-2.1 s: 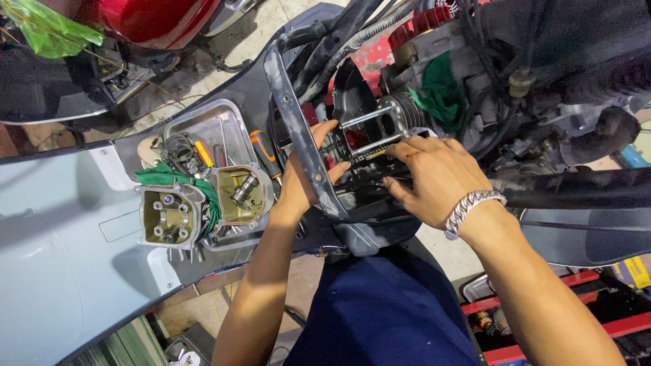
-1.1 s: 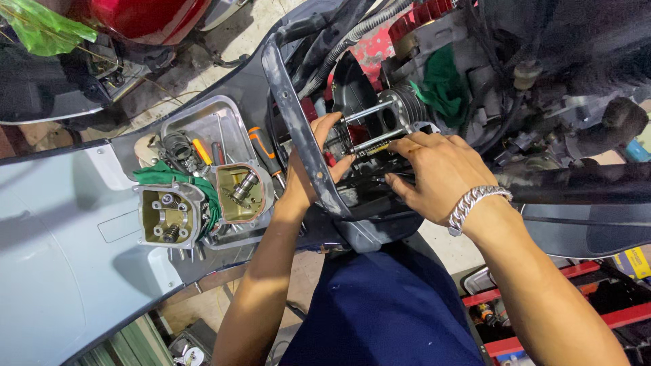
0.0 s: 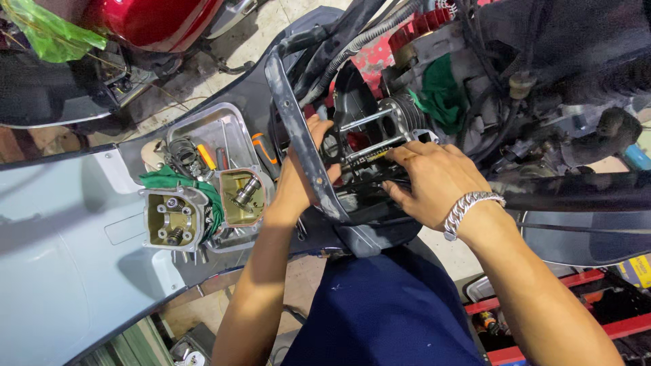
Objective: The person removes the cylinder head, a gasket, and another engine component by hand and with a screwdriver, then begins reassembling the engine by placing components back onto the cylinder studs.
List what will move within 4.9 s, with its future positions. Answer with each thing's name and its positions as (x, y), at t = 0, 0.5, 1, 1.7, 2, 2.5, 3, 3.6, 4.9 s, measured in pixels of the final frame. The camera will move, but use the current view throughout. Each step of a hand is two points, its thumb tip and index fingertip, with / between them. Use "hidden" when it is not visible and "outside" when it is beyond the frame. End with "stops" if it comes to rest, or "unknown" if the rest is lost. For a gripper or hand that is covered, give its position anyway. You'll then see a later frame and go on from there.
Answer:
left hand: (338, 169)/(325, 121) (351, 135)/(335, 159) (346, 140)/(338, 146) (357, 143)/(350, 149) (356, 141)/(354, 146) (328, 152)/(337, 158) (339, 149)/(343, 153) (333, 153)/(341, 156) (348, 169)/(339, 162)
right hand: (388, 187)/(392, 156) (390, 191)/(391, 158) (390, 193)/(391, 160) (389, 192)/(391, 159) (389, 192)/(391, 161) (410, 174)/(404, 162) (386, 166)/(383, 162) (381, 161)/(383, 158) (384, 166)/(385, 164)

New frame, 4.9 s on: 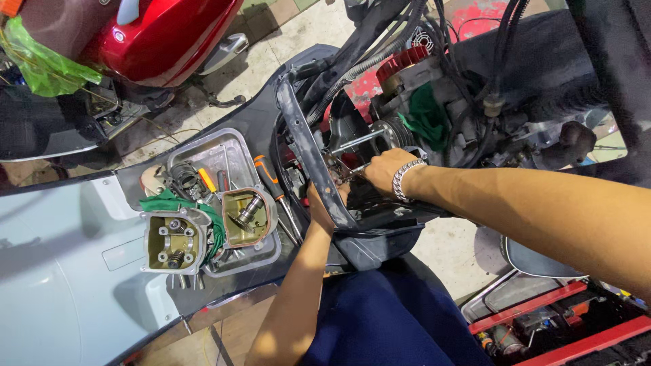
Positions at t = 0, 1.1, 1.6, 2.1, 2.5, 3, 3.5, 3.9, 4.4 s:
left hand: (345, 185)/(336, 179) (349, 190)/(341, 186) (350, 188)/(344, 187) (354, 193)/(345, 191) (349, 194)/(342, 191) (348, 197)/(337, 190) (347, 191)/(335, 191) (348, 189)/(343, 173) (342, 192)/(336, 167)
right hand: (378, 180)/(379, 179) (381, 185)/(374, 181) (382, 186)/(374, 182) (383, 188)/(369, 183) (376, 160)/(378, 153) (329, 147)/(335, 133) (322, 145)/(330, 133) (342, 150)/(346, 138) (343, 161)/(350, 157)

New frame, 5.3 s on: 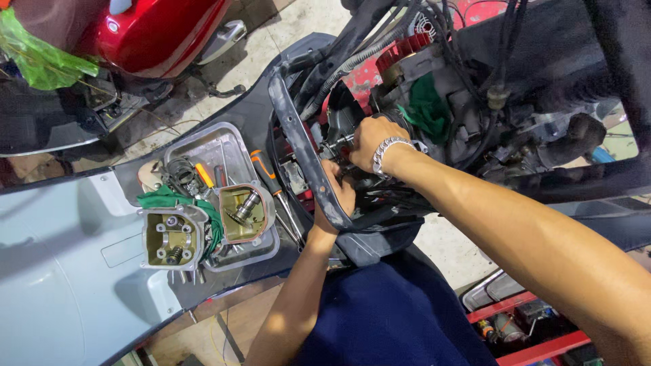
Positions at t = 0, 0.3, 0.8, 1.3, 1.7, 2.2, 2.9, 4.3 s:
thin black head gasket: (336, 155) (334, 155) (333, 154) (333, 154) (333, 155) (335, 154) (330, 163) (351, 165)
metal timing chain: hidden hidden hidden hidden hidden hidden (359, 171) (374, 176)
left hand: (346, 176)/(337, 169) (345, 175)/(338, 166) (343, 174)/(335, 170) (340, 177)/(336, 172) (337, 180)/(335, 174) (339, 179)/(338, 179) (343, 185)/(335, 179) (352, 145)/(350, 154)
right hand: (356, 155)/(359, 149) (353, 157)/(360, 150) (352, 157)/(356, 152) (349, 153)/(360, 145) (345, 149)/(359, 144) (343, 147)/(356, 146) (361, 268)/(348, 254) (321, 212)/(324, 198)

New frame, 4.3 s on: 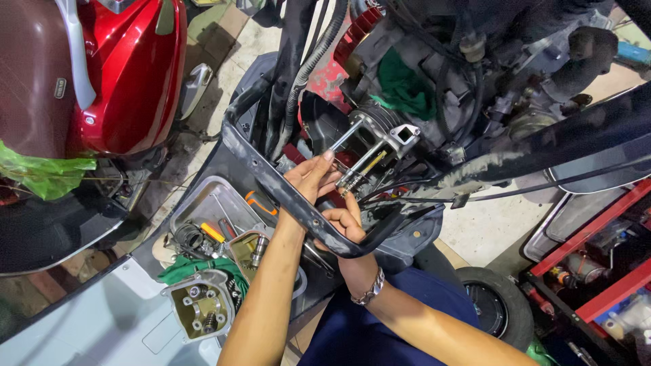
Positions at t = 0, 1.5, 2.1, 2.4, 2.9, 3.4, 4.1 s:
thin black head gasket: (337, 172) (338, 168) (343, 167) (349, 165) (356, 164) (357, 160) (357, 158)
left hand: (326, 155)/(331, 162) (323, 146)/(322, 139) (332, 149)/(337, 141) (352, 145)/(341, 123) (362, 156)/(358, 161) (360, 153)/(357, 155) (334, 133)/(361, 162)
right hand: (321, 233)/(319, 219) (319, 245)/(322, 224) (322, 250)/(325, 224) (320, 250)/(322, 230) (317, 249)/(325, 219) (318, 245)/(339, 197) (323, 234)/(320, 228)

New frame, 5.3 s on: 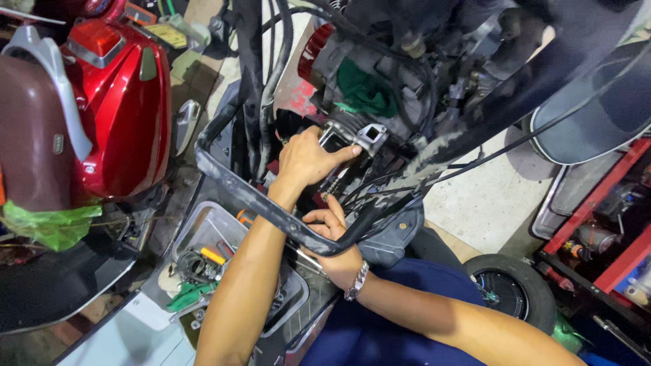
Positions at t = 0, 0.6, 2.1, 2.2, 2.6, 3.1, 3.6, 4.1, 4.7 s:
finned aluminium cylinder head: (198, 325) (198, 325) (198, 325) (198, 325) (202, 333) (204, 327) (194, 335) (218, 326) (255, 283)
thin black head gasket: (344, 145) (356, 137) stops
left hand: (357, 154)/(320, 142) (345, 148)/(337, 125) (316, 152)/(294, 130) (302, 173)/(284, 154) (187, 317)/(170, 314) (236, 326)/(167, 325) (229, 330)/(155, 339) (198, 347)/(198, 313) (221, 297)/(252, 260)
right hand: (302, 249)/(308, 215) (304, 249)/(310, 215) (300, 247)/(304, 218) (299, 249)/(301, 222) (311, 248)/(310, 215) (308, 255)/(308, 206) (309, 252)/(312, 207) (318, 236)/(324, 232) (317, 234)/(315, 205)

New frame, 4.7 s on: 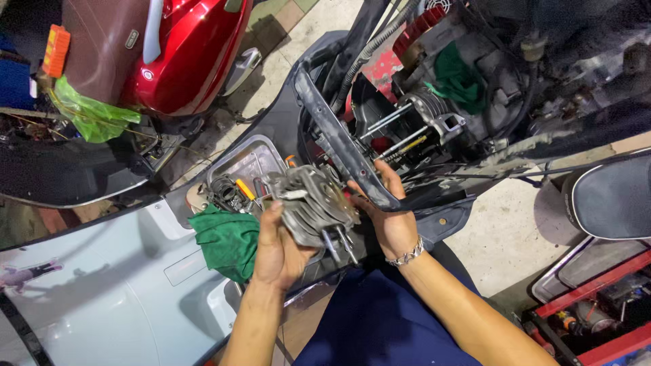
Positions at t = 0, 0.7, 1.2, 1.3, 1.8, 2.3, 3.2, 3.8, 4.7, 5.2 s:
finned aluminium cylinder head: (311, 203) (292, 138) (323, 148) (327, 153) (341, 155) (367, 146) (363, 152) (339, 167) (355, 160) (360, 153)
left hand: (278, 202)/(309, 185) (316, 139)/(249, 136) (312, 140)/(281, 151) (315, 145)/(287, 160) (323, 148)/(308, 158) (350, 188)/(328, 119) (377, 177)/(334, 127) (258, 169)/(241, 161) (363, 192)/(325, 132) (367, 191)/(330, 132)
right hand: (375, 185)/(375, 162) (377, 187)/(375, 172) (373, 203)/(396, 157) (377, 192)/(398, 155) (350, 189)/(370, 155) (368, 183)/(391, 149) (370, 179)/(390, 159) (349, 187)/(370, 163) (351, 196)/(382, 163) (360, 189)/(396, 154)

